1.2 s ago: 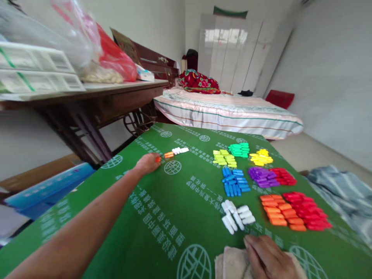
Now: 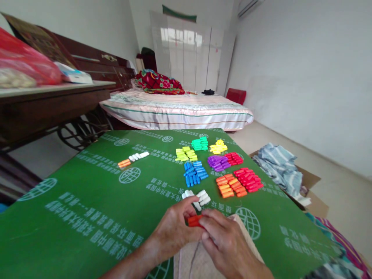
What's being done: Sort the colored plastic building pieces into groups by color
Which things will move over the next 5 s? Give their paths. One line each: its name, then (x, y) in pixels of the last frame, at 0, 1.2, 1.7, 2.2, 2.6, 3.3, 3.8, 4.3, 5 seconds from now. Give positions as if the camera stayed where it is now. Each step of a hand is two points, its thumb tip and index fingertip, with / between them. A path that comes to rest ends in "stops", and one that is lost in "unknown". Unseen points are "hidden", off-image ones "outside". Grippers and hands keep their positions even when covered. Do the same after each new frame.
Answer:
first bunch of orange plastic pieces: (195, 221) (198, 237) (229, 190) (230, 188) hidden hidden hidden hidden hidden
second bunch of orange plastic pieces: (124, 164) (124, 164) (124, 164) (124, 164) (124, 164) (125, 166) (149, 193) (177, 231) (237, 186)
left hand: (203, 233)/(201, 202) (205, 241)/(202, 227) (186, 229)/(186, 228) (175, 232)/(175, 236) (162, 221)/(163, 226) (124, 170)/(127, 168) (152, 193)/(155, 193) (184, 233)/(189, 221) (164, 229)/(167, 224)
right hand: (206, 232)/(198, 229) (206, 246)/(193, 230) (233, 200)/(224, 189) (234, 193)/(224, 186) (221, 197)/(215, 195) unknown

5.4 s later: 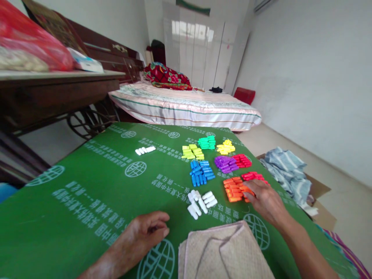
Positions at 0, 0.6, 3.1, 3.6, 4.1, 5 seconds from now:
bunch of white plastic pieces: (145, 150) (145, 150) (145, 150) (145, 150) (152, 153) (183, 202)
right hand: (247, 191)/(241, 185) (184, 201)/(181, 207) (135, 261)/(134, 269) (133, 269)/(132, 274) stops

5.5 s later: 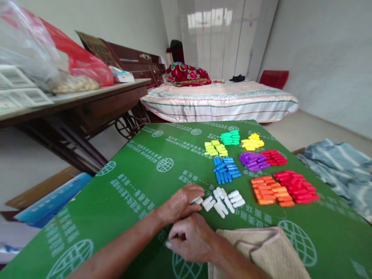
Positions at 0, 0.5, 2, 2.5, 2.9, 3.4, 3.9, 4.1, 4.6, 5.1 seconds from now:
bunch of white plastic pieces: (204, 202) (212, 200) (208, 204) stops
left hand: (203, 207)/(205, 202) (216, 212)/(225, 195) unknown
right hand: (169, 245)/(168, 250) (168, 246)/(168, 249) (172, 237)/(171, 242) (183, 247)/(182, 258) (214, 236)/(218, 246) (213, 234)/(216, 239) (223, 226)/(221, 228) (224, 226)/(222, 228) (223, 229)/(221, 230) (222, 230)/(220, 231)

